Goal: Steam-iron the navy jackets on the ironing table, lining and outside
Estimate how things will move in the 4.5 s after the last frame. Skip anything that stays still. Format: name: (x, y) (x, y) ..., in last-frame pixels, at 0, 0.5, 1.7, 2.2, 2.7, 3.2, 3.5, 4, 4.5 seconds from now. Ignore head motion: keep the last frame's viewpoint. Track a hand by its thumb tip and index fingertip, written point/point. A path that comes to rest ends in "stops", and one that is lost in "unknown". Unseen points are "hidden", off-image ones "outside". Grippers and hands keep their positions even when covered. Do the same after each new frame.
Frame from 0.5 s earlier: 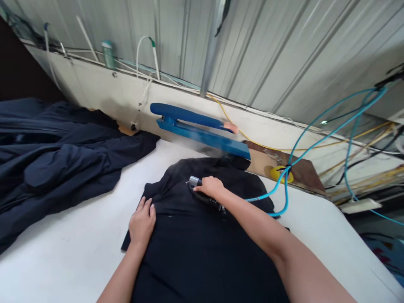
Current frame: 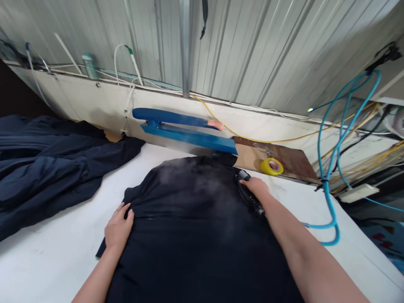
black steam iron: (250, 194) (280, 209) (283, 211) stops
navy jacket: (199, 236) (199, 236) (201, 230) (205, 243) (206, 265) (207, 271) (207, 265) (202, 248) (201, 245)
left hand: (130, 210)/(130, 204) (161, 195)/(163, 186) (171, 192)/(171, 179) (168, 181)/(171, 177) (169, 177)/(174, 171) (197, 264)/(209, 233) outside (183, 243)/(185, 216) (190, 226)/(198, 211)
right hand: (240, 180)/(249, 182) (266, 188)/(274, 187) (231, 197)/(232, 192) (238, 244)/(234, 231) (244, 243)/(247, 237) outside outside (248, 233)/(247, 211) (192, 233)/(200, 216)

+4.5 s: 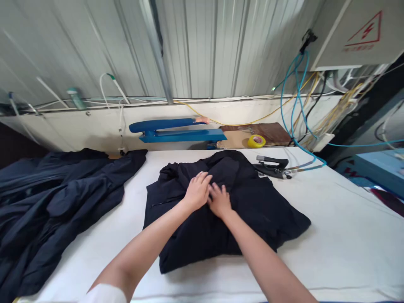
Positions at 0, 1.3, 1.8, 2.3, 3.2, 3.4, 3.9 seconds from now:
navy jacket: (218, 210) (216, 216) outside hidden outside outside outside
left hand: (206, 191)/(208, 181) (232, 172)/(234, 166) outside unknown
right hand: (208, 199)/(211, 187) (270, 208)/(279, 198) unknown

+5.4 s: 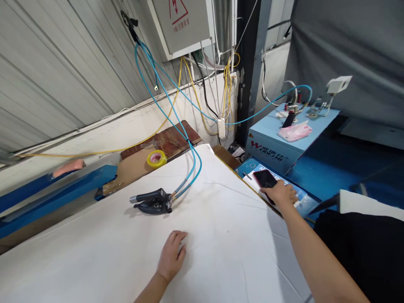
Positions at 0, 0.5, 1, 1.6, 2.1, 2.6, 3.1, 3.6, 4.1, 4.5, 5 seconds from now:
left hand: (183, 246)/(188, 235) (184, 246)/(188, 235) (183, 246)/(187, 236) (183, 246)/(187, 236) (182, 243)/(186, 234) (145, 256)/(142, 238) (95, 290)/(93, 271) outside unknown
right hand: (260, 188)/(277, 185) (281, 182)/(278, 185) (272, 183)/(274, 182) (280, 171)/(276, 171) (207, 205)/(205, 206) (158, 240)/(155, 238) (113, 268)/(110, 269) outside outside outside outside

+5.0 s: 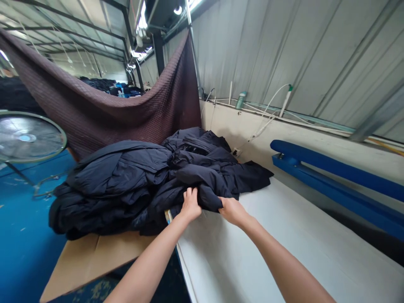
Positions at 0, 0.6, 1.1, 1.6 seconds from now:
navy jacket with black fleece lining: (199, 185) (184, 194) (180, 199) (180, 202)
left hand: (197, 206)/(198, 189) (166, 212)/(166, 205) (166, 231)/(166, 221) (126, 221)/(118, 205)
right hand: (222, 208)/(214, 202) (215, 209)/(208, 207) (211, 206)/(206, 198) (217, 204)/(212, 194)

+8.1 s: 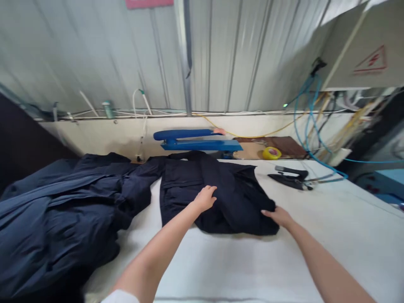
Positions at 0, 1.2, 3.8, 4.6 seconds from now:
navy jacket with black fleece lining: (215, 195) (220, 192) hidden (246, 191)
left hand: (214, 199)/(217, 188) (202, 216)/(196, 201) unknown

